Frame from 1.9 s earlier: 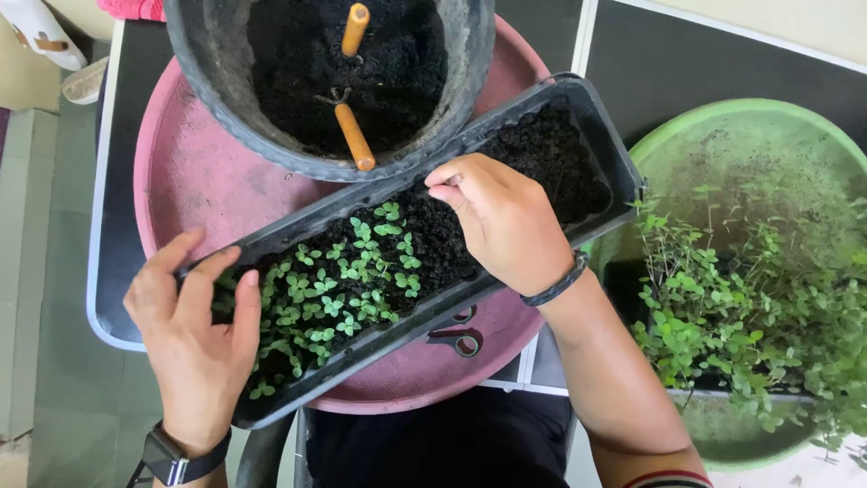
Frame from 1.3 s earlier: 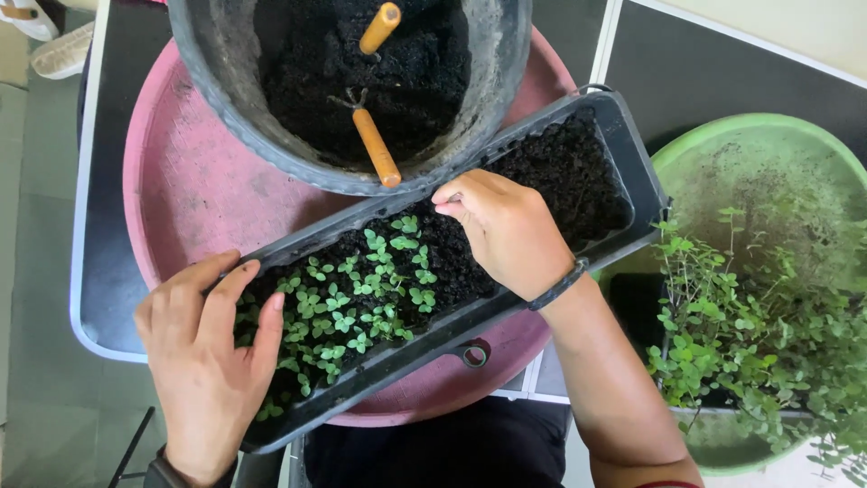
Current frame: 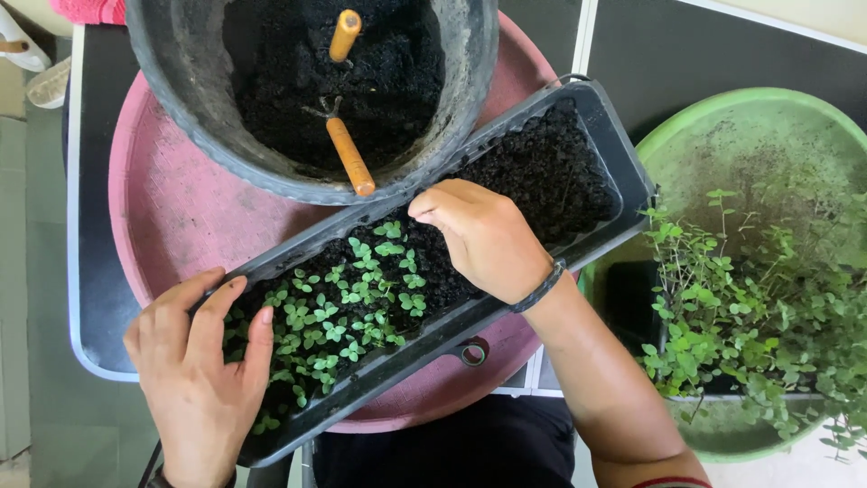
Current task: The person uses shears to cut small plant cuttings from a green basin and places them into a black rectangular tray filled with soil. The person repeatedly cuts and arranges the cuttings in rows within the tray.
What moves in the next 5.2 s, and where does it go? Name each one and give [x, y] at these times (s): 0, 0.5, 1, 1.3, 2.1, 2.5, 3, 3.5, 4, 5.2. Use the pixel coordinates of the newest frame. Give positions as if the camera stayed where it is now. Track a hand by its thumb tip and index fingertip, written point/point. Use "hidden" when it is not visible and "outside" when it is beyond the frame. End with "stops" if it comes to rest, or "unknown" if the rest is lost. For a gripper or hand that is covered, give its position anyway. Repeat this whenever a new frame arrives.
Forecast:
left hand: [261, 304]/[240, 283] [263, 307]/[240, 283] [263, 306]/[242, 284] [263, 308]/[242, 286] [260, 307]/[240, 287] [257, 308]/[240, 287] [258, 308]/[239, 286] [258, 307]/[191, 273] [261, 305]/[196, 271] [262, 305]/[211, 273]

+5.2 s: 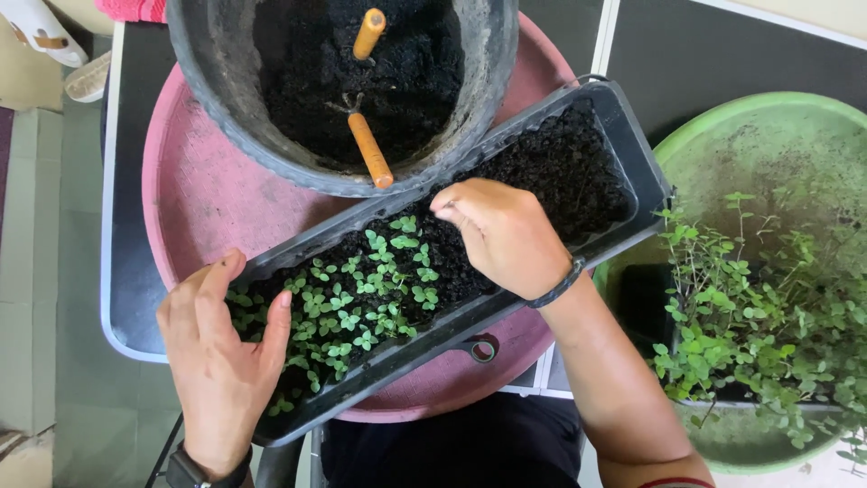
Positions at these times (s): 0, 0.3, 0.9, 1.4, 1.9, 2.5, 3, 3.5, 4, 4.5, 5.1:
black-handled scissors: [471, 346] [471, 346] [471, 346] [471, 346] [471, 346] [436, 342] [531, 410] [782, 475] [852, 474] [835, 446] [803, 458]
thin planting stick: hidden hidden [445, 207] hidden hidden hidden [481, 199] stops
left hand: [281, 292]/[235, 259] [281, 294]/[236, 260] [282, 296]/[241, 263] [284, 296]/[242, 264] [281, 298]/[243, 264] [437, 445]/[399, 434] [498, 442]/[491, 401] [763, 310]/[776, 301] [764, 266]/[722, 252] [685, 261]/[683, 254] [751, 282]/[761, 295]
right hand: [443, 204]/[439, 213] [435, 212]/[438, 222] [438, 204]/[441, 222] [427, 213]/[443, 227] [445, 199]/[466, 189] [473, 345]/[461, 341] [580, 431]/[567, 415] outside outside outside outside/[866, 477]

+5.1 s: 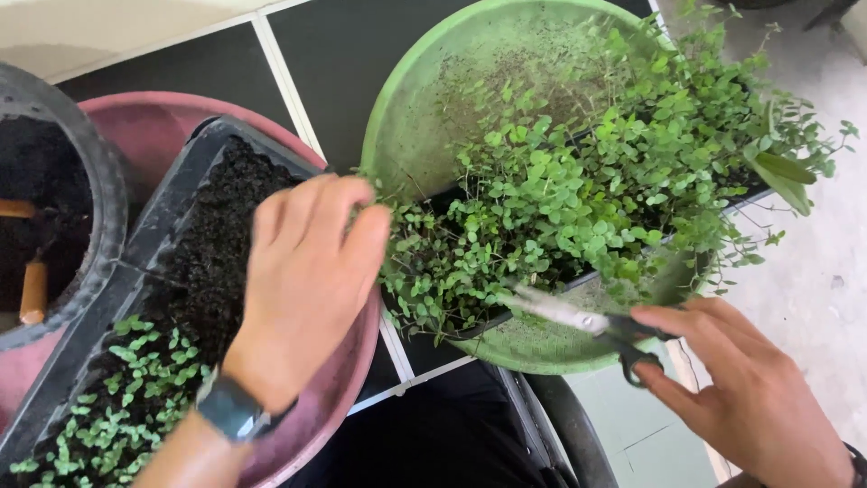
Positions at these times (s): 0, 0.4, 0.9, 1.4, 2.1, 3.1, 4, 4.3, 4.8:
black-handled scissors: [596, 323] [547, 312] [485, 311] [505, 302] [485, 315] [486, 299] [487, 324] [502, 321] [541, 292]
left hand: [366, 221]/[370, 230] [364, 287]/[382, 266] [380, 267]/[391, 248] [396, 253]/[394, 253] [402, 253]/[402, 272] [402, 254]/[400, 265] [416, 262]/[410, 269] [411, 265]/[405, 263] [410, 296]/[406, 288]
right hand: [638, 378]/[635, 313] [606, 362]/[597, 301] [548, 337]/[528, 310] [568, 340]/[552, 304] [545, 334]/[528, 313] [548, 331]/[532, 298] [551, 347]/[527, 319] [563, 356]/[542, 310] [611, 343]/[591, 283]

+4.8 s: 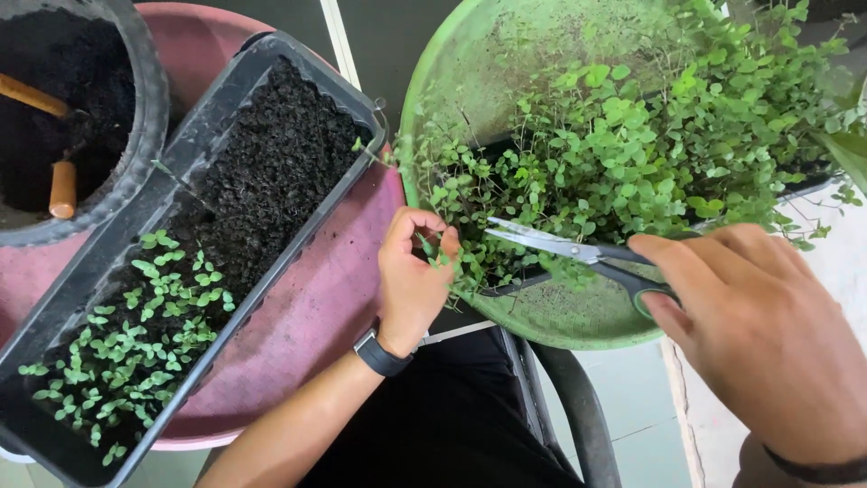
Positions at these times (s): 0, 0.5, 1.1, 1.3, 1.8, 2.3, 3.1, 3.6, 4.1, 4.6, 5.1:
black-handled scissors: [585, 253] [538, 236] [540, 258] [534, 259] [536, 265] [533, 279] [535, 247] [526, 245] [523, 299] [333, 360] [313, 334]
small leafy plant cutting: [436, 252] [436, 255] [440, 244] [453, 238] [433, 214] [393, 189] [399, 199] [392, 203] [197, 236] [99, 319] [36, 336]
left hand: [443, 248]/[443, 237] [451, 259]/[448, 249] [446, 240]/[434, 216] [461, 235]/[449, 206] [460, 237]/[455, 232] [409, 205]/[404, 211] [417, 211]/[426, 209] [418, 212]/[426, 213] [243, 237]/[226, 215] [148, 315]/[63, 280] [65, 331]/outside
right hand: [653, 311]/[643, 247] [605, 272]/[589, 235] [613, 282]/[593, 256] [610, 287]/[592, 255] [617, 299]/[595, 258] [617, 300]/[579, 269] [599, 280]/[584, 244] [596, 274]/[586, 261] [580, 353]/[557, 301] [359, 357]/[338, 349] [356, 315]/[313, 312]

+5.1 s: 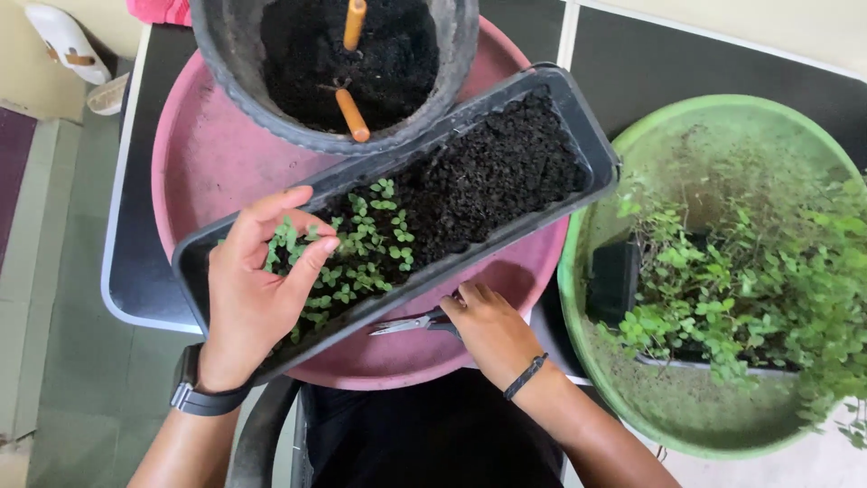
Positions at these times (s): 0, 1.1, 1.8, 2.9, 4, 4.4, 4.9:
black-handled scissors: [424, 321] [433, 313] [441, 304] stops
small leafy plant cutting: [314, 233] [403, 176] [417, 185] [528, 205] [441, 179] stops
left hand: [332, 238]/[305, 192] [410, 179]/[416, 165] [412, 199]/[417, 189] [438, 143]/[436, 151] [359, 162]/[358, 154] [165, 50]/[202, 78] [178, 53]/[206, 83]
right hand: [480, 322]/[444, 304] [464, 306]/[435, 277] [460, 302]/[459, 294] [517, 205]/[520, 197] [442, 175]/[438, 182] [431, 176]/[433, 183] [430, 178]/[432, 190]

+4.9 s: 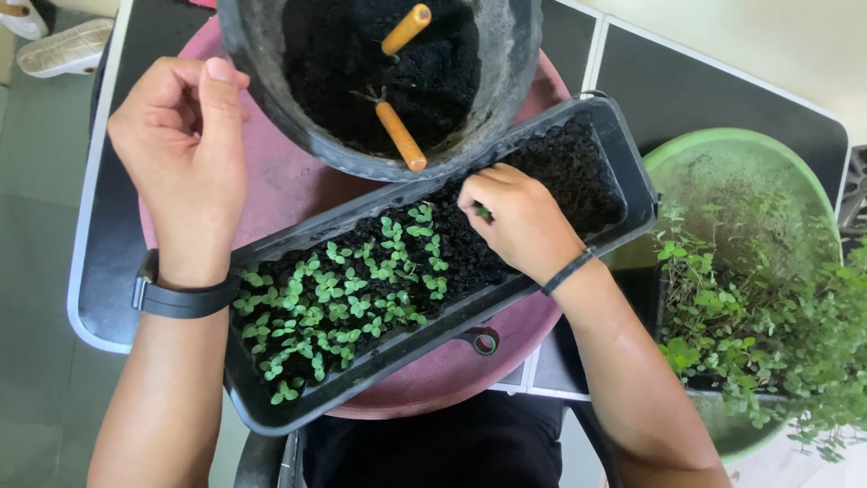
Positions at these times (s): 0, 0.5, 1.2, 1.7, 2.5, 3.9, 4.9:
small leafy plant cutting: [481, 210] [461, 202] [458, 205] hidden hidden [473, 206] hidden
left hand: [219, 58]/[243, 92] [236, 67]/[258, 101] [251, 73]/[265, 102] [252, 75]/[265, 103] [254, 77]/[267, 105] [255, 76]/[268, 103] [495, 208]/[490, 224]
right hand: [471, 203]/[478, 219] [455, 210]/[456, 204] [459, 197]/[471, 210] [453, 194]/[459, 205] [458, 208]/[452, 205] [489, 201]/[476, 204] [662, 235]/[630, 234]

